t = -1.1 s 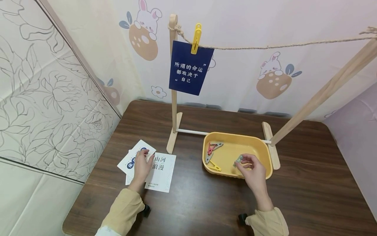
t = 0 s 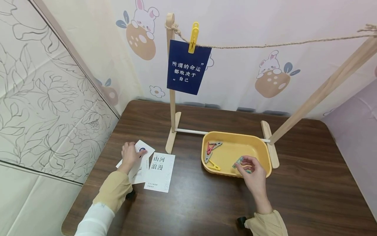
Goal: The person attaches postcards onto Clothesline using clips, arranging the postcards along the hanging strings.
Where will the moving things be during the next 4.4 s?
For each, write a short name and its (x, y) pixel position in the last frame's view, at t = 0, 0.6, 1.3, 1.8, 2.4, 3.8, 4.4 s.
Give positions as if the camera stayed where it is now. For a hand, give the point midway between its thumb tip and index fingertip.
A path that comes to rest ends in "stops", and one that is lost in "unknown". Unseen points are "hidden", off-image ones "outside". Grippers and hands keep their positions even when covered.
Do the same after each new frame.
white postcard with blue circles: (138, 156) (137, 157) (136, 158) (135, 159) (134, 159) (162, 160) (178, 158)
light blue clothespin: (238, 162) (239, 162) (239, 162) (241, 161) (247, 153) (253, 144) (255, 132)
left hand: (145, 148) (144, 151) (142, 151) (138, 146) (138, 146) (165, 149) (180, 147)
right hand: (245, 161) (246, 162) (247, 162) (249, 160) (255, 153) (262, 145) (267, 132)

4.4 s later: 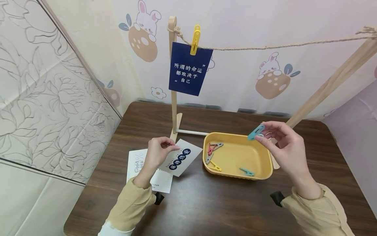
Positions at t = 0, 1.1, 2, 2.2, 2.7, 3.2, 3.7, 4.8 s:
white postcard with blue circles: (180, 158) (198, 148) (208, 133) (210, 129) (213, 121) (218, 113) (221, 104) (230, 84)
light blue clothespin: (256, 132) (255, 109) (255, 82) (254, 76) (251, 64) (250, 53) (249, 41) (243, 30)
left hand: (182, 147) (197, 137) (205, 120) (207, 116) (209, 109) (212, 100) (216, 91) (222, 70)
right hand: (267, 133) (267, 106) (266, 79) (264, 73) (261, 61) (260, 48) (258, 35) (252, 20)

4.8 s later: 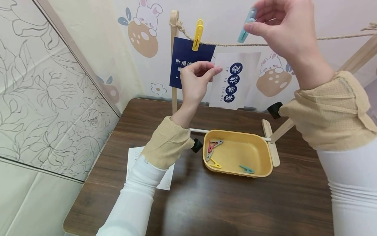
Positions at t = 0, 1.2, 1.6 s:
left hand: (224, 67) (224, 59) (223, 59)

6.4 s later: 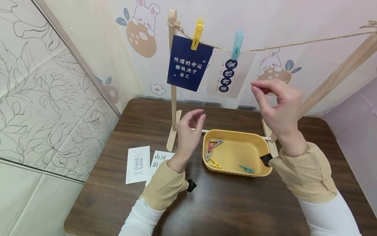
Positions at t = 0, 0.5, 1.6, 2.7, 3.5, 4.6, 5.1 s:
left hand: (210, 114) (211, 129) (207, 148) (210, 155) stops
right hand: (260, 84) (255, 109) (251, 145) (250, 163) (248, 169) stops

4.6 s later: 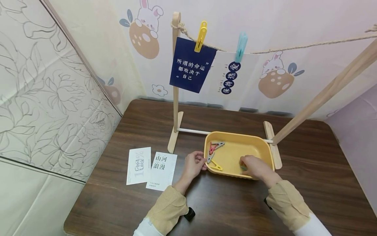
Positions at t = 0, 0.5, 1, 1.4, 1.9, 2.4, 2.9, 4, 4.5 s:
light blue clothespin: (243, 167) (244, 167) (244, 165) (248, 163) (251, 160) (253, 158) (253, 160) (255, 163) (254, 164)
left hand: (212, 158) (212, 158) (206, 158) (197, 157) (180, 158) (163, 159) (148, 160) (137, 163) (138, 164)
right hand: (248, 172) (248, 173) (249, 171) (250, 165) (254, 160) (260, 159) (261, 158) (263, 161) (263, 162)

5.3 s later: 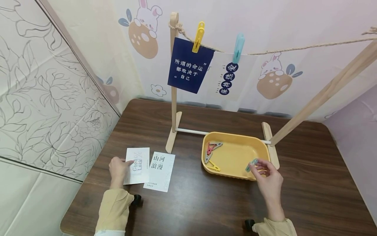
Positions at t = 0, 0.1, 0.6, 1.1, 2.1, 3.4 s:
white Good Luck postcard: (137, 166) (136, 166) (136, 164) (143, 160) (175, 153) (208, 142)
light blue clothespin: (252, 165) (252, 165) (255, 164) (258, 163) (270, 152) (285, 124)
left hand: (133, 163) (132, 162) (131, 160) (138, 157) (168, 151) (201, 140)
right hand: (260, 163) (260, 163) (264, 163) (268, 162) (281, 153) (297, 124)

